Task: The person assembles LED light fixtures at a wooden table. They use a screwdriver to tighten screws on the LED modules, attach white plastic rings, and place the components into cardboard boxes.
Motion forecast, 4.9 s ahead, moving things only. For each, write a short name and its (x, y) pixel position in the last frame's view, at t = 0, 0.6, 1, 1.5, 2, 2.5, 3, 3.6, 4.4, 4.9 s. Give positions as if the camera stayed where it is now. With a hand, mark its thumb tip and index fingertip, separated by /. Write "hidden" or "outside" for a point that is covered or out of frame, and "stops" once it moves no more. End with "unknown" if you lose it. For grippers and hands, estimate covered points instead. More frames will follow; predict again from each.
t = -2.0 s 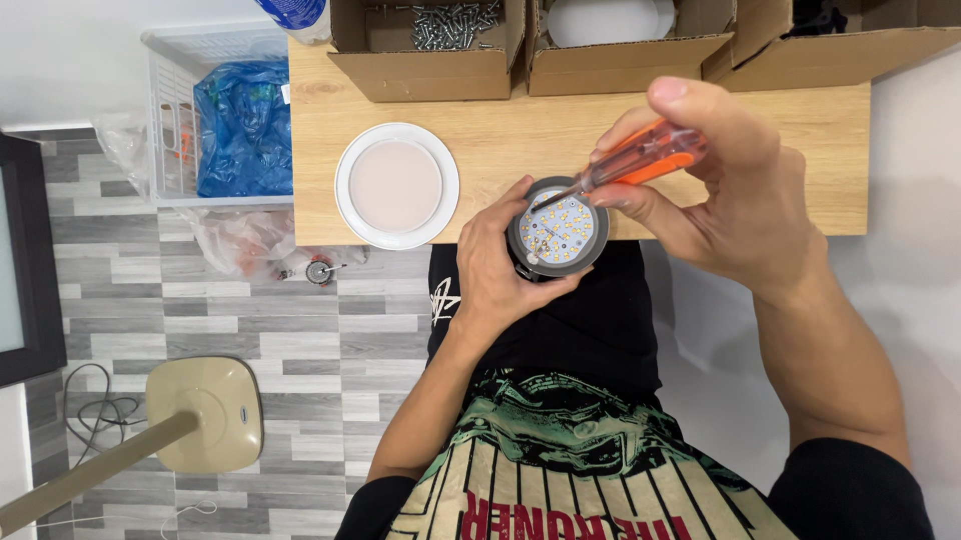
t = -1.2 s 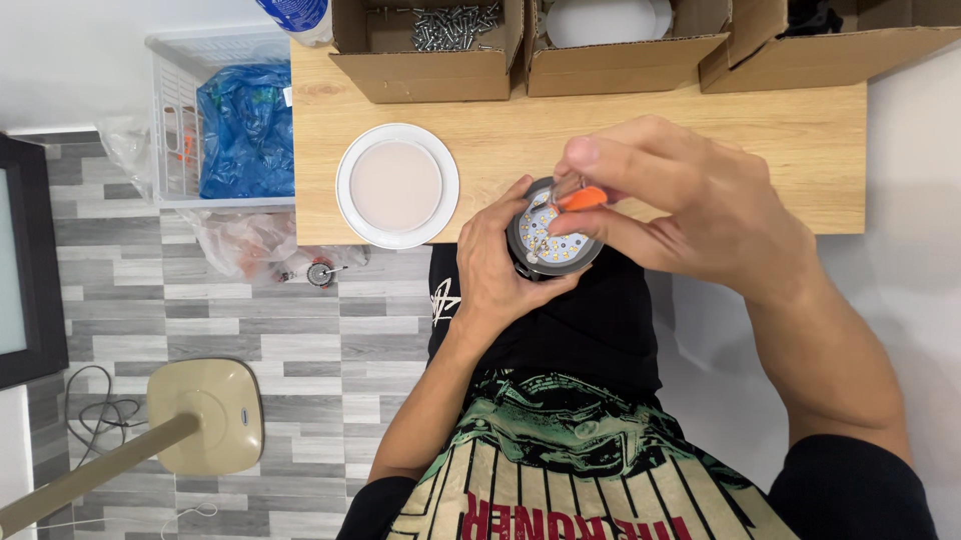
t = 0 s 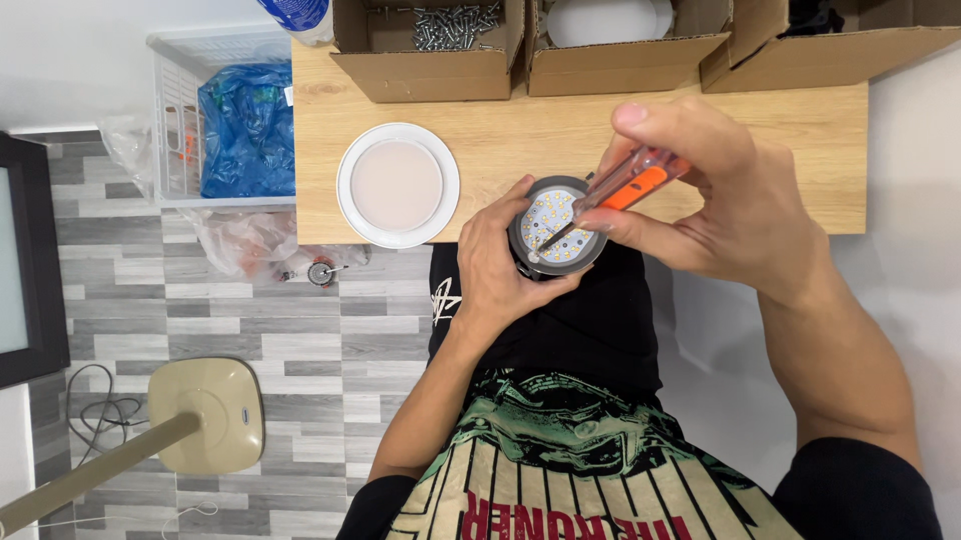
orange-handled screwdriver: (598, 201) (579, 228) (579, 219) (643, 176) (712, 139) (683, 132) (702, 140) stops
gray round LED housing: (556, 226) (555, 226) (556, 226) (558, 225) (558, 226) (557, 226) (557, 233) (546, 275) (557, 237) (564, 303)
left hand: (587, 272)/(528, 210) (584, 273)/(529, 210) (586, 275)/(529, 209) (586, 272)/(528, 211) (588, 272)/(527, 214) (588, 272)/(529, 212) (585, 284)/(532, 220) (531, 318)/(529, 251) (522, 281)/(507, 243) (522, 345)/(523, 323)
right hand: (585, 222)/(631, 130) (569, 275)/(582, 177) (604, 241)/(578, 161) (625, 174)/(705, 45) (666, 131)/(678, 43) (634, 140)/(625, 92) (637, 157)/(642, 106) (597, 299)/(601, 236) (606, 270)/(672, 254) (628, 267)/(641, 276)

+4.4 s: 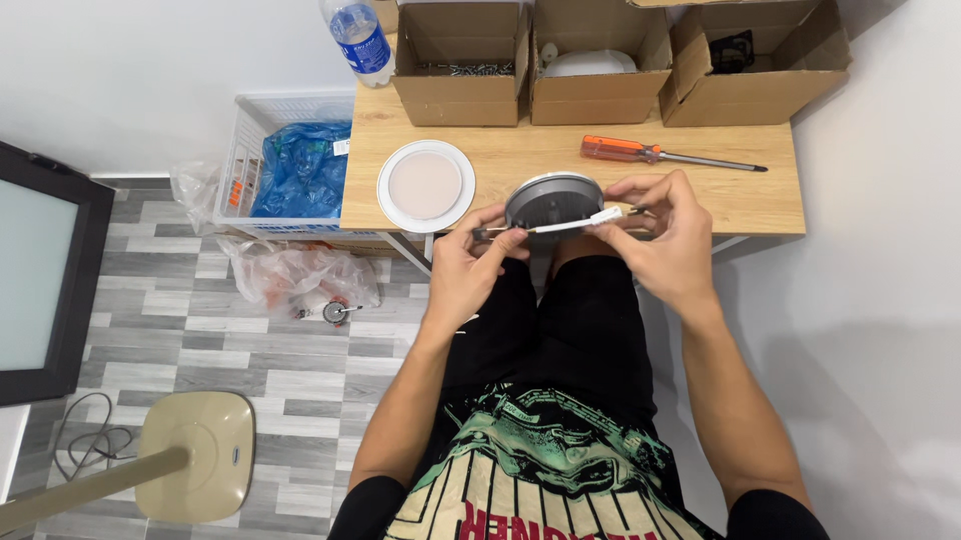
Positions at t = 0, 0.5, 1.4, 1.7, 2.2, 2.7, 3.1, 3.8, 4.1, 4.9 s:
gray round LED housing: (554, 207) (557, 241) (559, 186) (539, 61) outside hidden hidden hidden hidden outside
white plastic ring: (425, 186) (425, 186) (425, 186) (425, 186) (425, 186) (425, 186) (428, 180) (487, 183) (528, 178) (683, 192)
frosted diffuser disc: (425, 185) (425, 185) (425, 185) (425, 185) (425, 185) (425, 185) (428, 179) (486, 182) (518, 174) (592, 52)
left hand: (525, 242)/(515, 218) (524, 273)/(525, 253) (530, 218)/(530, 184) (500, 99)/(502, 56) outside outside (466, 217)/(445, 151) (438, 195)/(470, 173) (493, 182)/(523, 176) (591, 70)/(587, 30)
right hand: (593, 232)/(644, 216) (610, 229)/(618, 221) (608, 197)/(630, 178) (599, 182)/(633, 130) (587, 187)/(591, 182) (587, 191)/(589, 187) (581, 192)/(584, 188) (475, 243)/(486, 188) (514, 226)/(513, 204) (741, 223)/(715, 216)

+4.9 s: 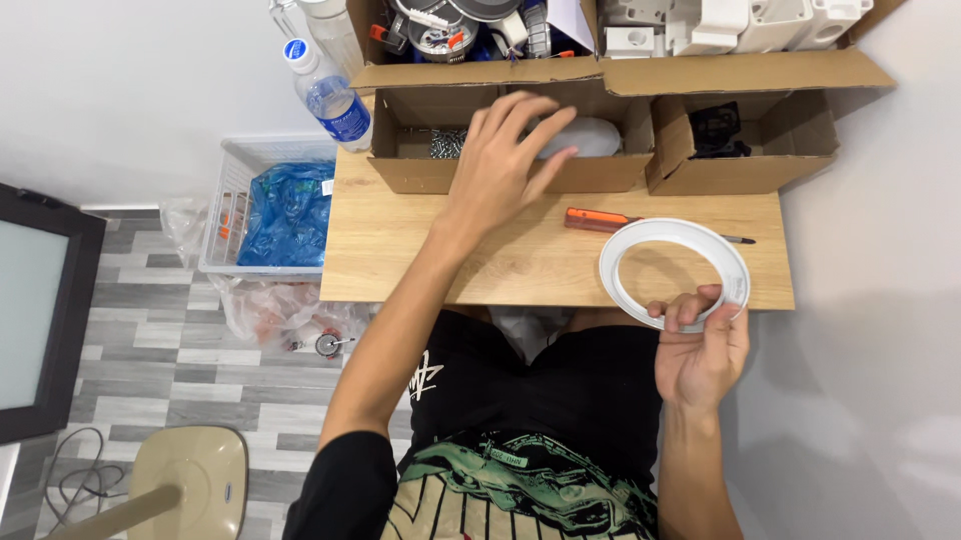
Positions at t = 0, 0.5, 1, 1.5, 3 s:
white plastic ring: (674, 274) (555, 283) (549, 259) (548, 289) outside
left hand: (577, 157)/(572, 120) (519, 278)/(533, 236) (515, 281)/(512, 233) (523, 290)/(524, 289) (494, 271)/(494, 268)
right hand: (734, 312)/(707, 301) (582, 333)/(564, 322) (613, 305)/(627, 255) (613, 294)/(602, 306) outside

